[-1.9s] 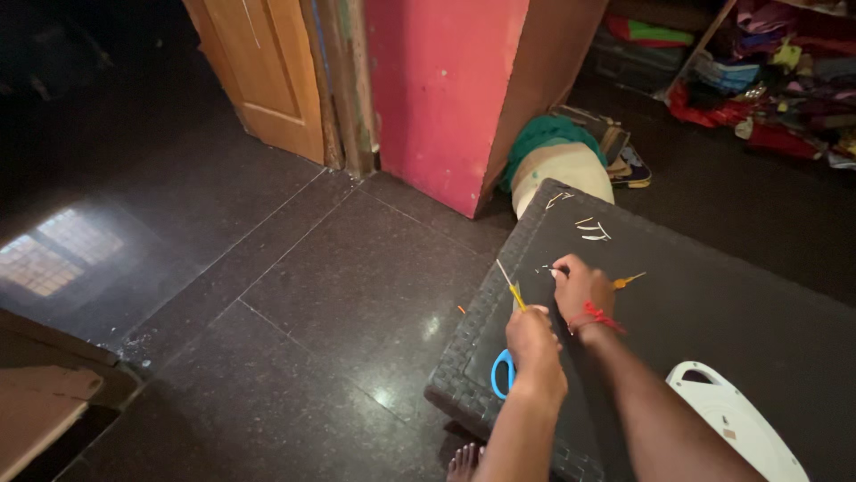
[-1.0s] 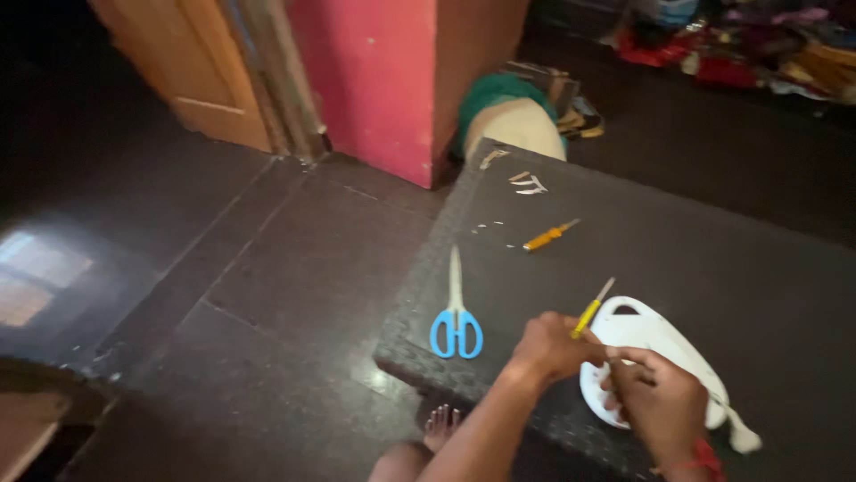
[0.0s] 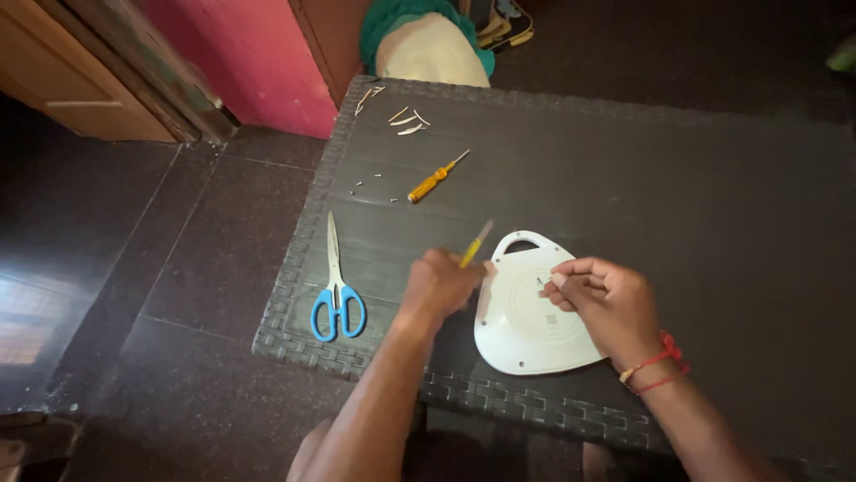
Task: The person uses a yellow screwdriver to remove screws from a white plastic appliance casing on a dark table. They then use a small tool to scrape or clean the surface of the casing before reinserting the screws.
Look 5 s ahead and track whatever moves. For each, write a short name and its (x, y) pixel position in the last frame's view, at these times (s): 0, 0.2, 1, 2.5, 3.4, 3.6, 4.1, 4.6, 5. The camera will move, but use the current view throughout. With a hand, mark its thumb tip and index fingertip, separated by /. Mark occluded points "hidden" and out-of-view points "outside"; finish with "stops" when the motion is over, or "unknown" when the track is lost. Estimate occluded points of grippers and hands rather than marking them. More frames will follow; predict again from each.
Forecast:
long yellow screwdriver: (469, 254) (478, 264) (474, 262) (491, 274) (600, 288) (594, 282) (595, 258) (589, 261) (566, 252)
white plastic appliance casing: (538, 308) (538, 308) (541, 300) (551, 302) (554, 304) (549, 301) (571, 315) (564, 313) (564, 313)
small metal screw: (551, 278) (561, 271) hidden hidden hidden hidden (467, 204) stops
left hand: (484, 264)/(471, 276) (495, 290)/(488, 286) (496, 296)/(489, 281) (485, 242)/(511, 257) (511, 254)/(506, 279) (505, 261)/(501, 277) (508, 287)/(496, 298) (430, 246)/(424, 232) (399, 206)/(394, 194)
right hand: (559, 276)/(553, 275) (566, 273)/(558, 272) (494, 335)/(493, 329) (510, 299)/(521, 268) (593, 248)/(589, 269) (588, 248)/(581, 246) (583, 243)/(575, 247) (593, 204)/(555, 230) (575, 215)/(536, 243)

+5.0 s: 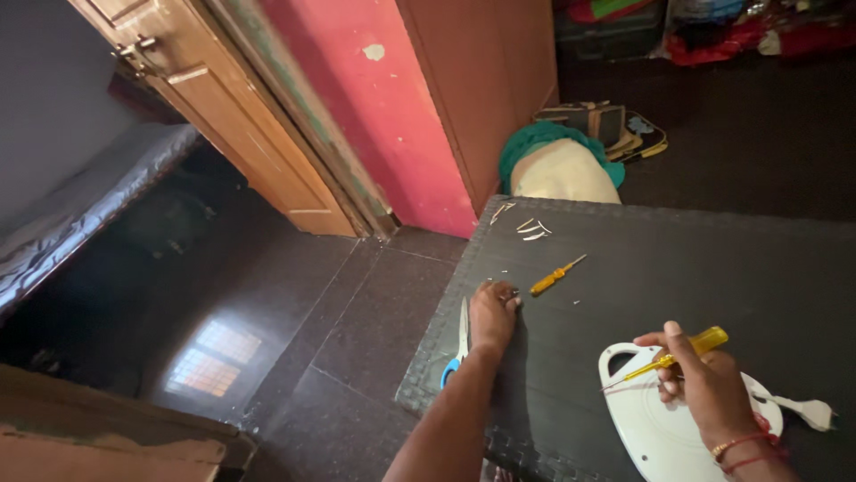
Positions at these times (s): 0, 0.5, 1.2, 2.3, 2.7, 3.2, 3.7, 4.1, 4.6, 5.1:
long yellow screwdriver: (667, 359) (666, 363) (665, 359) (661, 361) (659, 361) (657, 360) (657, 358) (662, 354) (668, 360) (656, 336)
white plastic appliance casing: (675, 418) (675, 418) (675, 418) (675, 418) (675, 418) (675, 418) (675, 418) (660, 418) (655, 411) (670, 418)
left hand: (515, 301)/(512, 290) (518, 297)/(516, 291) (517, 296)/(516, 293) (631, 455)/(634, 457) (624, 452)/(623, 458) (623, 450)/(622, 456) (642, 449)/(624, 439) (659, 471)/(633, 466) (649, 469)/(617, 465) (618, 410)/(626, 424)
right hand: (673, 325)/(639, 347) (669, 329)/(638, 355) (670, 328)/(639, 352) (674, 330)/(641, 354) (672, 330)/(641, 355) (669, 330)/(639, 354) (667, 327)/(636, 352) (684, 324)/(649, 350) (698, 323)/(664, 360) (653, 336)/(646, 332)

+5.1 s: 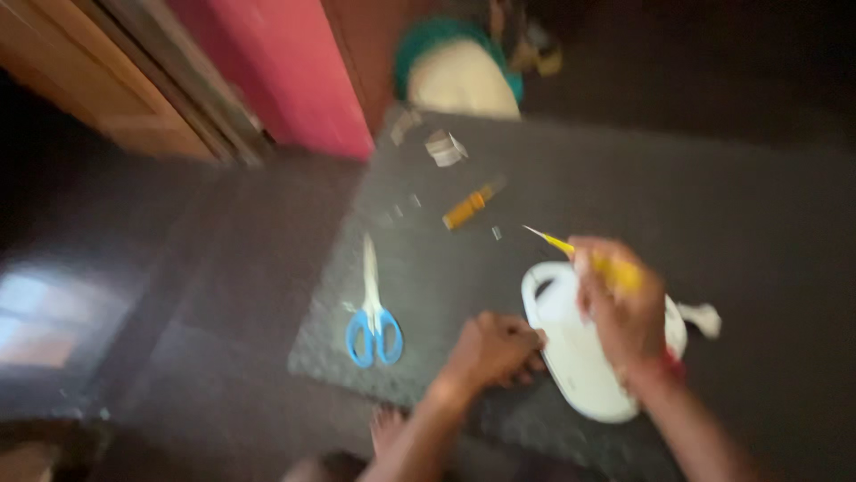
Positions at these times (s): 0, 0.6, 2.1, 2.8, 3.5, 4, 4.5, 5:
long yellow screwdriver: (588, 257) (406, 278) (426, 263) (423, 254) stops
short orange tester screwdriver: (473, 204) (473, 204) (629, 362) (603, 324) (578, 338) (575, 343) (564, 366) (553, 363)
white plastic appliance casing: (595, 340) (599, 340) (599, 340) (588, 329) stops
left hand: (538, 334)/(543, 345) (431, 272)/(429, 254) (499, 304)/(483, 265) (570, 413)/(569, 293) stops
right hand: (582, 257)/(573, 252) (462, 350)/(431, 280) (649, 347)/(657, 310) (609, 309)/(625, 275) (578, 335)/(592, 304) (564, 340)/(583, 315) (566, 365)/(577, 354) (561, 367)/(546, 334)

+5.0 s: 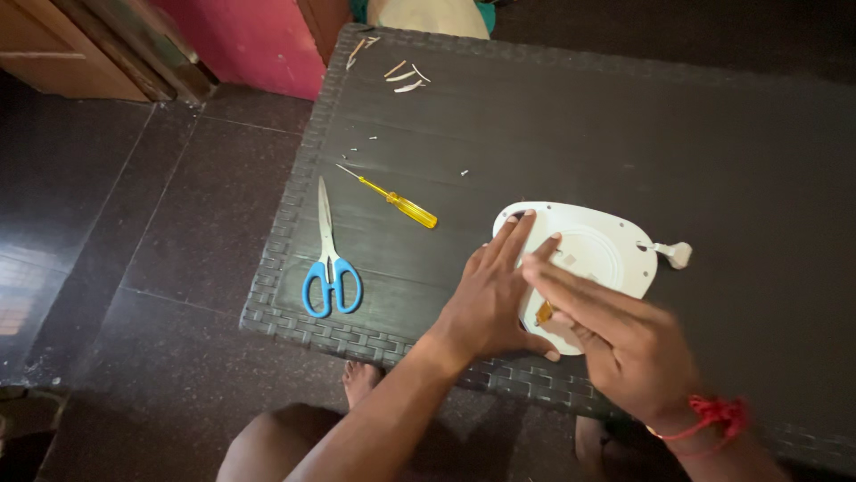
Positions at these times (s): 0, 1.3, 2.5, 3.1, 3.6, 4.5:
short orange tester screwdriver: (544, 312) (560, 304) (551, 308) (541, 318) (556, 315) (560, 308)
right hand: (551, 317)/(536, 281) (556, 314)/(556, 283) (542, 323)/(550, 295) (556, 328)/(530, 304) (534, 319)/(571, 309) (536, 317)/(573, 299)

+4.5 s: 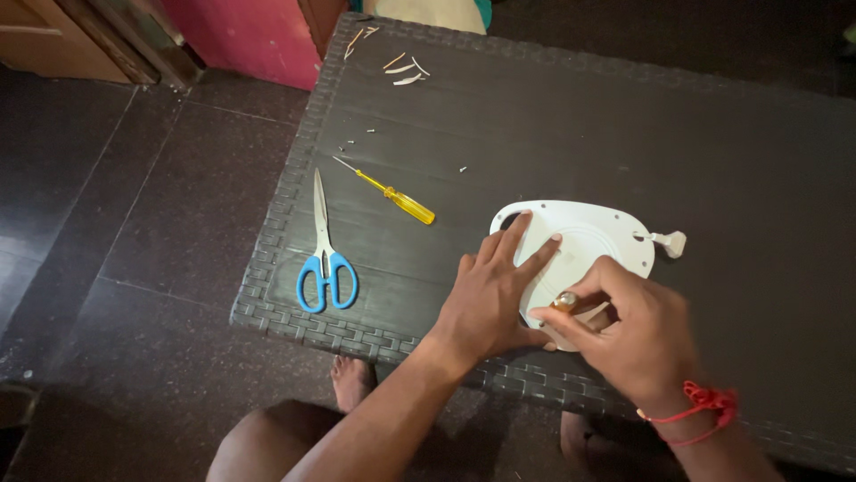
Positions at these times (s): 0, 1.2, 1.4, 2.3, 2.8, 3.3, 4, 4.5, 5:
short orange tester screwdriver: (559, 305) (567, 314) (570, 311) (558, 317) (544, 326) (598, 293) (618, 298) (635, 303) (620, 301)
white plastic appliance casing: (572, 269) (571, 269) (574, 269) (581, 271) (581, 267) (585, 242) (570, 244) (571, 244) (559, 248)
left hand: (547, 346)/(556, 238) (559, 365)/(552, 245) (560, 364)/(559, 243) (559, 351)/(561, 245) (559, 339)/(562, 246) (557, 322)/(558, 258) (590, 339)/(599, 258) (590, 316)/(600, 259) (598, 334)/(582, 269)
right hand: (535, 315)/(572, 297) (565, 323)/(559, 277) (580, 314)/(560, 270) (539, 326)/(547, 302) (553, 334)/(527, 306) (603, 301)/(588, 282) (624, 303)/(604, 286) (644, 302)/(625, 287) (620, 301)/(629, 290)

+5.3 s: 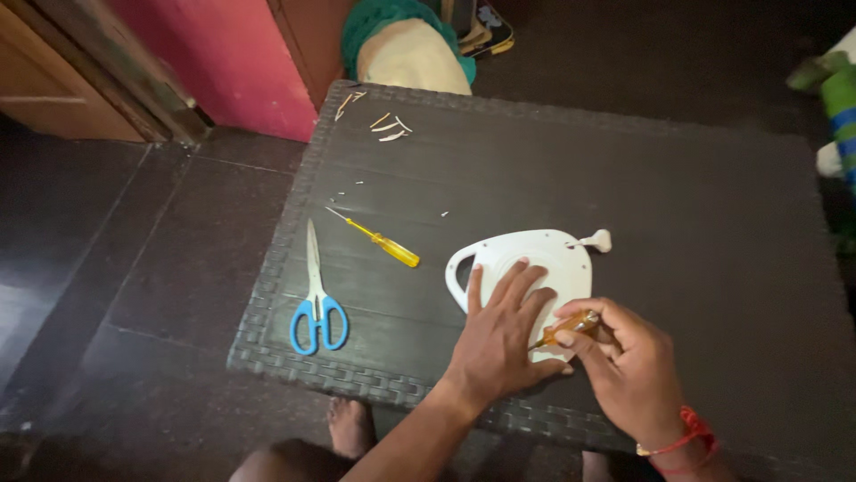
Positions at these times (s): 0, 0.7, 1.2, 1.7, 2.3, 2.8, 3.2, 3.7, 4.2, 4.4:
short orange tester screwdriver: (566, 329) (538, 319) (517, 331) (509, 349) (523, 344) (519, 343) (513, 342) (524, 335) (513, 343) (508, 347)
left hand: (565, 369)/(551, 296) (529, 387)/(529, 276) (526, 379)/(527, 280) (527, 371)/(528, 283) (533, 367)/(530, 283) (534, 377)/(528, 283) (534, 367)/(530, 281) (529, 372)/(529, 281) (535, 370)/(531, 281) (539, 366)/(531, 281)
right hand: (560, 332)/(558, 313) (546, 314)/(539, 278) (517, 327)/(507, 300) (514, 360)/(498, 324) (498, 342)/(530, 332) (508, 356)/(510, 328) (499, 358)/(498, 307) (522, 342)/(525, 311) (502, 346)/(499, 321) (519, 351)/(487, 321)

